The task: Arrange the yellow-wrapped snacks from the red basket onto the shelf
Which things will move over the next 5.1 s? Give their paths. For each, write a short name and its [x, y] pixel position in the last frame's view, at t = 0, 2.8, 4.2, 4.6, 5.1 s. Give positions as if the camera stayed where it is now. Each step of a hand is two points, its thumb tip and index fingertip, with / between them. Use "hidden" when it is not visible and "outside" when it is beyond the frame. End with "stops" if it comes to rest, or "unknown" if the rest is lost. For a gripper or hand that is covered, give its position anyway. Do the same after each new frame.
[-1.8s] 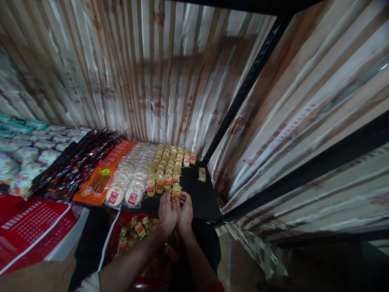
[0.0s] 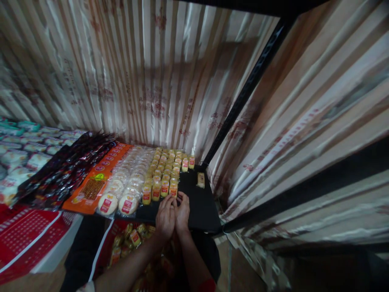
yellow-wrapped snack with red label: hidden hidden [155, 237] [158, 229] [164, 218]
left hand: [170, 207]/[174, 199] [147, 255]/[152, 253] [145, 242]/[145, 239] [151, 239]/[148, 235] [155, 227]/[158, 222]
right hand: [175, 199]/[177, 194] [153, 253]/[146, 253] [158, 233]/[164, 221] [158, 232]/[163, 221] [162, 222]/[168, 208]

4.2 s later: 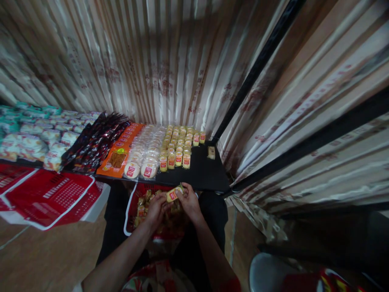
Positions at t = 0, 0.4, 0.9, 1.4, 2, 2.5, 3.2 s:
yellow-wrapped snack with red label: [174, 194] [177, 187] [180, 180] [182, 169] [180, 166] [178, 165] [178, 162]
left hand: [167, 196]/[167, 194] [172, 193]/[169, 191] [174, 187]/[176, 183] [178, 177]/[180, 172] [177, 172]/[179, 167] stops
right hand: [177, 191]/[180, 183] [177, 189]/[180, 184] [180, 183]/[183, 173] [183, 173]/[186, 163] [182, 171]/[183, 167] stops

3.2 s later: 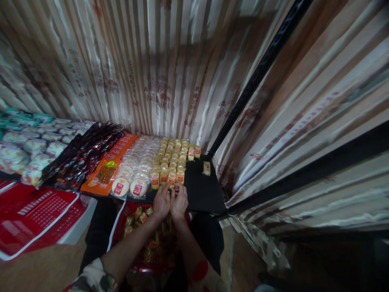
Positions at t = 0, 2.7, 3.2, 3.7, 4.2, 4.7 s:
yellow-wrapped snack with red label: hidden hidden [156, 232] [161, 224] [176, 219] [185, 210]
left hand: [169, 193]/[173, 186] [150, 237]/[150, 235] [149, 240]/[156, 232] [150, 242]/[162, 231] [163, 230]/[172, 219] [175, 222]/[180, 211]

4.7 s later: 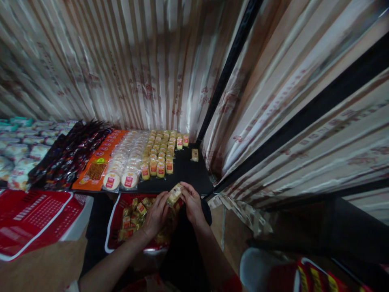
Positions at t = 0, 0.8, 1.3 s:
yellow-wrapped snack with red label: [174, 194] [179, 179] [186, 169]
left hand: [166, 205]/[170, 195] [178, 180]/[178, 177] [184, 170]/[184, 168]
right hand: [182, 187]/[181, 184] [187, 182]/[186, 176] [186, 176]/[188, 169]

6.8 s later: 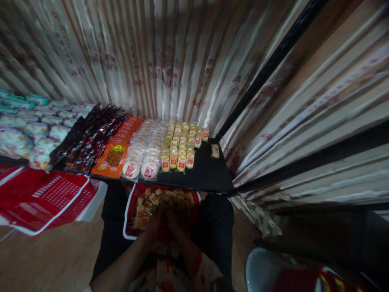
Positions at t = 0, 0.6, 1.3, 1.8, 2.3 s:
yellow-wrapped snack with red label: hidden [167, 202] [178, 198] [191, 188] [203, 179]

